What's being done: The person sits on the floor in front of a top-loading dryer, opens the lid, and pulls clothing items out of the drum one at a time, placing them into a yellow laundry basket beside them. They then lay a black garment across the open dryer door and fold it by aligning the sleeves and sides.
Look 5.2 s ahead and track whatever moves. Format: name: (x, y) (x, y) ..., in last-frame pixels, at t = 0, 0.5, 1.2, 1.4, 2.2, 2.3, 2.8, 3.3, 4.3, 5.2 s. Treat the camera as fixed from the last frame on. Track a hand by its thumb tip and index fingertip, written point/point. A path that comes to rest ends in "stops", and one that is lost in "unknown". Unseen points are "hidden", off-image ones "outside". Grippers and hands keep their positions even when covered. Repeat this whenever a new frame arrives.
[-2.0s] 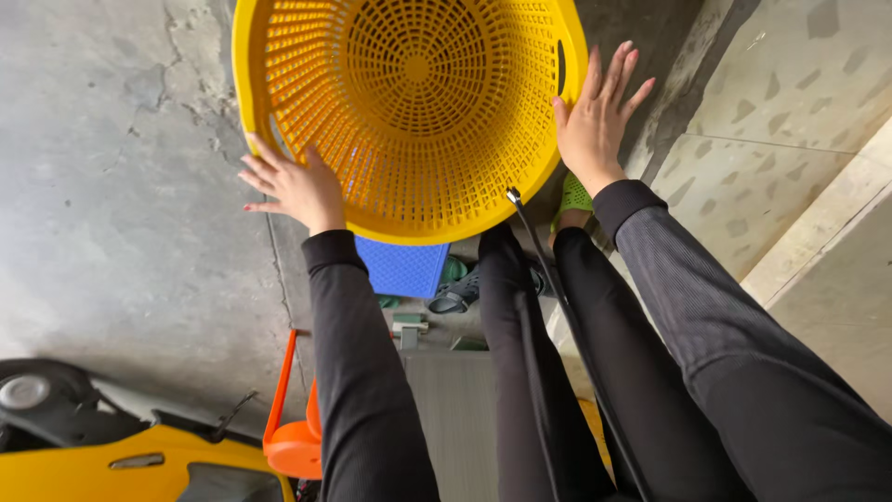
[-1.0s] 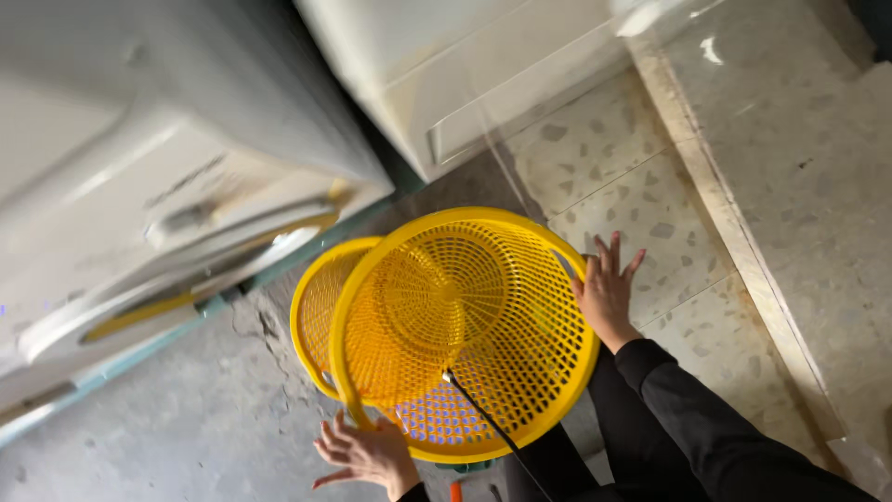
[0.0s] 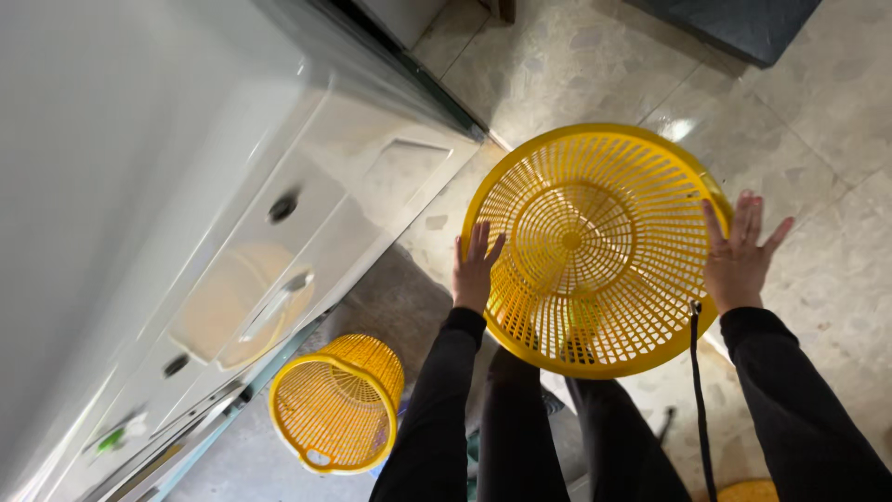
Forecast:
yellow plastic laundry basket: (592, 248) (624, 133) (621, 99) stops
small blue plastic stool: (411, 465) (411, 465) (411, 465) (411, 465) (411, 465) (411, 465) (411, 465) (411, 465) outside (476, 393)
left hand: (482, 257)/(506, 222) (515, 128)/(539, 88) (515, 362)/(484, 340) (485, 400)/(445, 390) (391, 480)/(356, 490) outside outside outside outside (497, 397)/(474, 392)
right hand: (720, 237)/(704, 188) (711, 105)/(746, 56) (583, 338)/(583, 289) (609, 349)/(601, 298) (439, 435)/(395, 420) (418, 457)/(374, 442) (395, 489)/(350, 497) (426, 478)/(390, 465) outside/(436, 482) (492, 366)/(518, 341)

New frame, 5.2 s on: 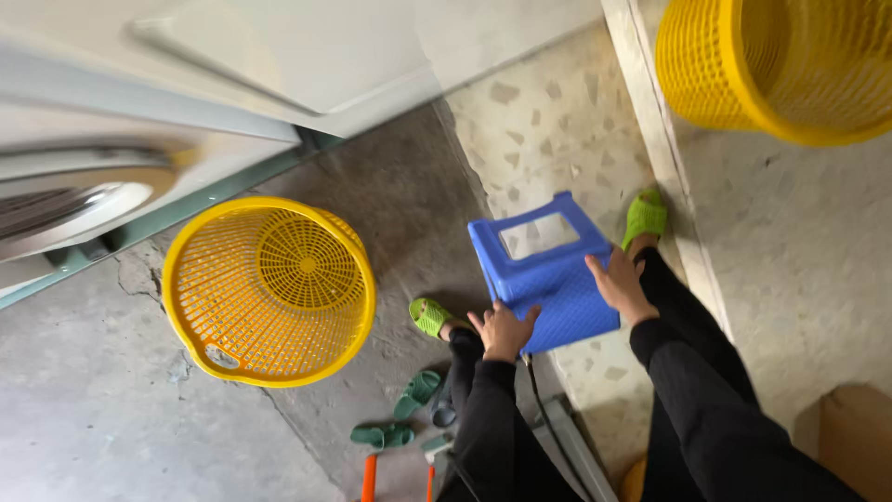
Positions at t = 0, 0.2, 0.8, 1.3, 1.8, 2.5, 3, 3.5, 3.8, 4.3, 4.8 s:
small blue plastic stool: (546, 276) (579, 263) (633, 245) (602, 242) (584, 228) (575, 230) (575, 230) (575, 230) (575, 230) (575, 230) hidden
white dryer door: (307, 49) (307, 49) (307, 49) (307, 49) (307, 49) (307, 49) outside (506, 40) (500, 95) (567, 120) (567, 120)
left hand: (540, 298)/(493, 295) (577, 292)/(519, 282) (585, 266)/(569, 239) (591, 212)/(581, 187) (582, 259)/(560, 239) outside outside (519, 95)/(522, 90) (531, 176)/(513, 155) (585, 156)/(576, 133) (578, 129)/(552, 88)
right hand: (577, 246)/(603, 228) (599, 226)/(629, 212) (660, 217)/(692, 170) (620, 72)/(651, 22) (645, 32)/outside (638, 37)/outside (631, 38)/outside (781, 71)/(856, 12) (662, 90)/(704, 14) (613, 142)/(621, 85) (616, 168)/(618, 116)

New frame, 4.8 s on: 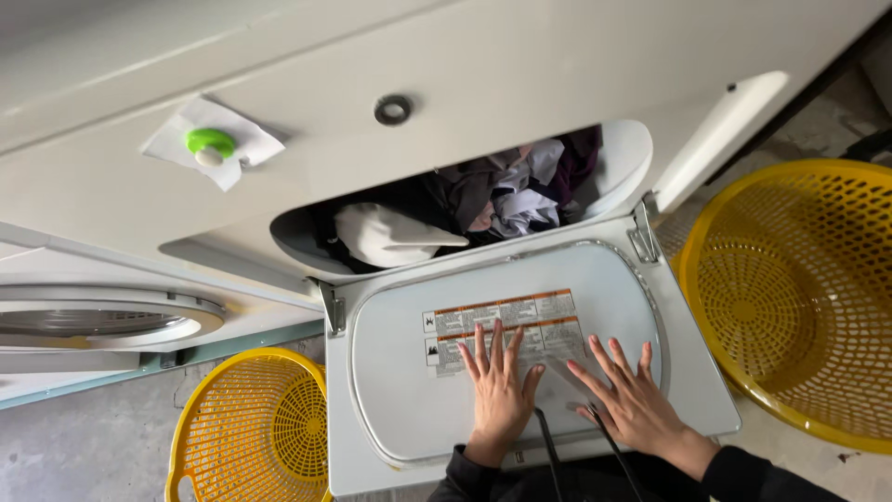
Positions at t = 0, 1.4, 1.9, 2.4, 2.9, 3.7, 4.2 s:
white garment: (387, 234) (376, 232) (416, 259) (541, 284) (822, 312) (747, 318) (747, 318)
black pants with white lining: (397, 195) (397, 195) (397, 195) (397, 195) (397, 195) (489, 230) (543, 299)
left hand: (542, 367)/(518, 328) (445, 241)/(451, 234) (491, 286)/(498, 282) (524, 347)/(513, 304) (534, 292)/(526, 265) (476, 266)/(442, 239) (458, 259)/(418, 238)
right hand: (578, 412)/(571, 364) (534, 267)/(543, 228) (488, 286)/(481, 246) (579, 261)/(590, 241) (789, 335)/(794, 309) (520, 263)/(521, 262) (642, 388)/(641, 393)

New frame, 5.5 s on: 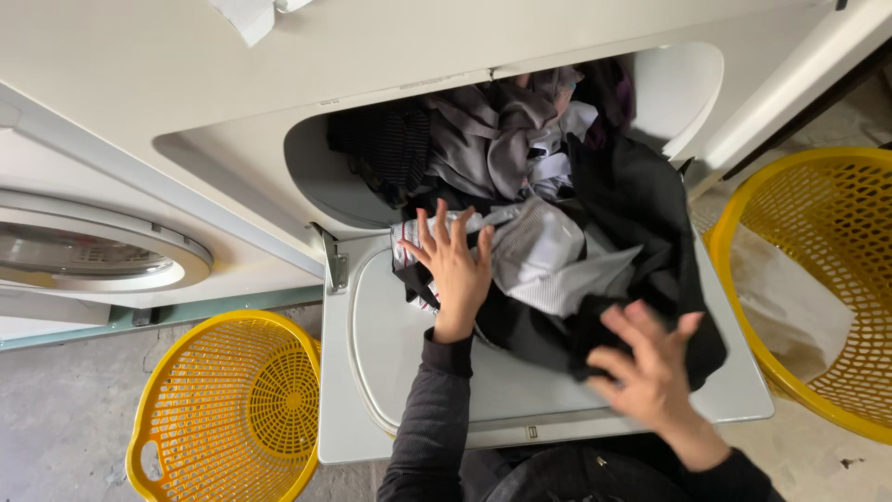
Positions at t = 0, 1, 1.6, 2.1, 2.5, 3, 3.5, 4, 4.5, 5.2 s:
black pants with white lining: (592, 272) (671, 270) (717, 304) (760, 265) (801, 228) (811, 276) stops
gray garment with orange lettering: (488, 139) (488, 139) (488, 139) (488, 139) (488, 139) (488, 139) (488, 139) (506, 164) (571, 275) (570, 311)
left hand: (491, 229)/(471, 211) (604, 346)/(599, 326) (510, 246)/(469, 208) (518, 242)/(480, 211) (515, 244)/(484, 214) (526, 247)/(497, 218) (523, 247)/(495, 218) (493, 225)/(458, 200) (490, 242)/(500, 230) (599, 356)/(590, 339)
right hand: (587, 375)/(597, 358) (593, 319)/(654, 246) (742, 363)/(730, 309) unknown

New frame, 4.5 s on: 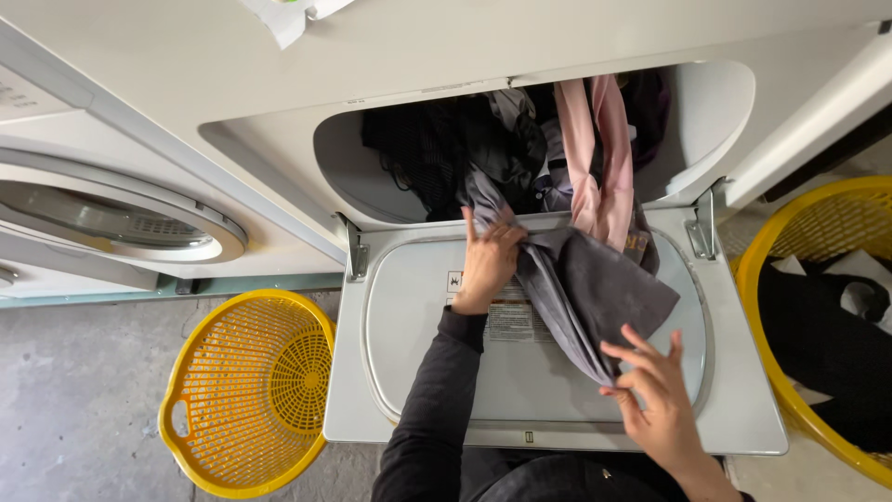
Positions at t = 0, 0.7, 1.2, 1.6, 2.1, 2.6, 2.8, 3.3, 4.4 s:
gray garment with orange lettering: (585, 286) (585, 323) (656, 353) (647, 319) (671, 328) (874, 354) stops
pink garment with dark trim: (599, 167) (599, 167) (599, 167) (599, 167) (599, 167) (599, 167) (595, 160) (581, 236) (591, 269)
left hand: (511, 246)/(522, 234) (606, 370)/(599, 352) (572, 290)/(555, 241) (591, 318)/(592, 288) (550, 276)/(553, 264) (557, 278)/(557, 263) (539, 266)/(539, 252) (553, 268)/(543, 237) (528, 275)/(521, 251)
right hand: (611, 379)/(628, 385) (626, 392)/(620, 369) (732, 360)/(774, 310) (554, 380)/(626, 299) (696, 373)/(719, 341) (712, 274)/(738, 252) (581, 245)/(606, 196) (596, 392)/(577, 353) (561, 278)/(587, 230)

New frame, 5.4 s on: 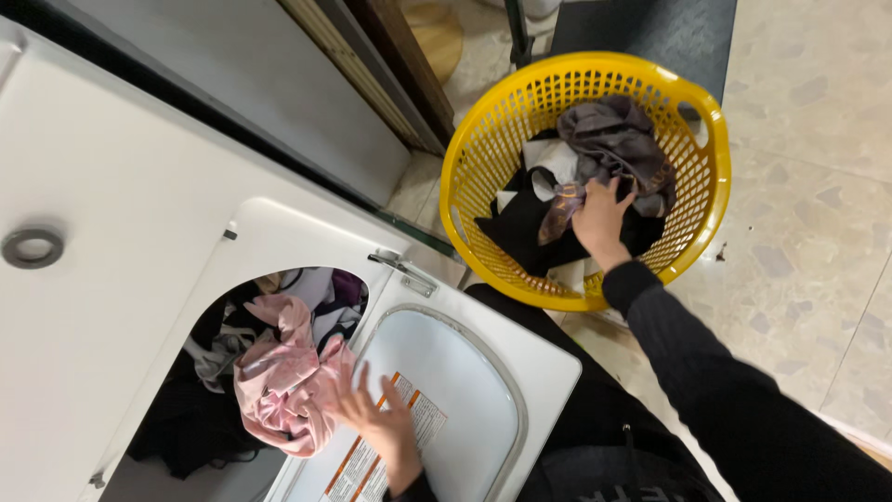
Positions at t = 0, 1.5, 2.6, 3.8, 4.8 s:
black pants with white lining: (537, 202) (537, 202) (571, 210) (472, 297) (494, 292)
gray garment with orange lettering: (610, 156) (453, 297) (354, 385) (267, 396) (267, 396)
pink garment with dark trim: (290, 376) (208, 419) stops
left hand: (382, 376)/(359, 361) (371, 417)/(341, 396) (417, 409)/(386, 376) outside/(229, 477) (425, 385)/(411, 373)
right hand: (581, 206)/(586, 185) (521, 269)/(519, 233) (547, 227)/(556, 211) (391, 450)/(394, 445) (528, 222)/(541, 186)

